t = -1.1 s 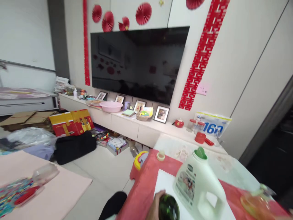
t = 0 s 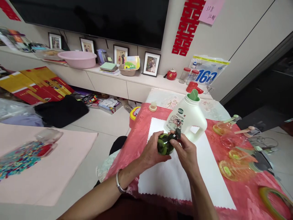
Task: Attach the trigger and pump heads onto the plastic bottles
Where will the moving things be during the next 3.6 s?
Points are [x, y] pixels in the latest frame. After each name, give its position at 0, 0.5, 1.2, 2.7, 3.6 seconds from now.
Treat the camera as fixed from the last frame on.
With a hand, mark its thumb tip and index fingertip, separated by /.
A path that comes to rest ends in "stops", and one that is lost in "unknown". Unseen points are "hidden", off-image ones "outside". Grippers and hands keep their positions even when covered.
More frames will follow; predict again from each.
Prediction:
dark green plastic bottle: [165, 145] [168, 151] [171, 153] [197, 163] [207, 144]
black pump head: [176, 135] [179, 138] [183, 142] [211, 156] [221, 139]
left hand: [170, 159]/[163, 133] [175, 166]/[167, 139] [178, 171]/[168, 141] [200, 185]/[190, 146] [177, 165]/[177, 151]
right hand: [171, 139]/[170, 132] [176, 145]/[174, 133] [178, 150]/[189, 129] [206, 159]/[204, 154] [215, 144]/[221, 141]

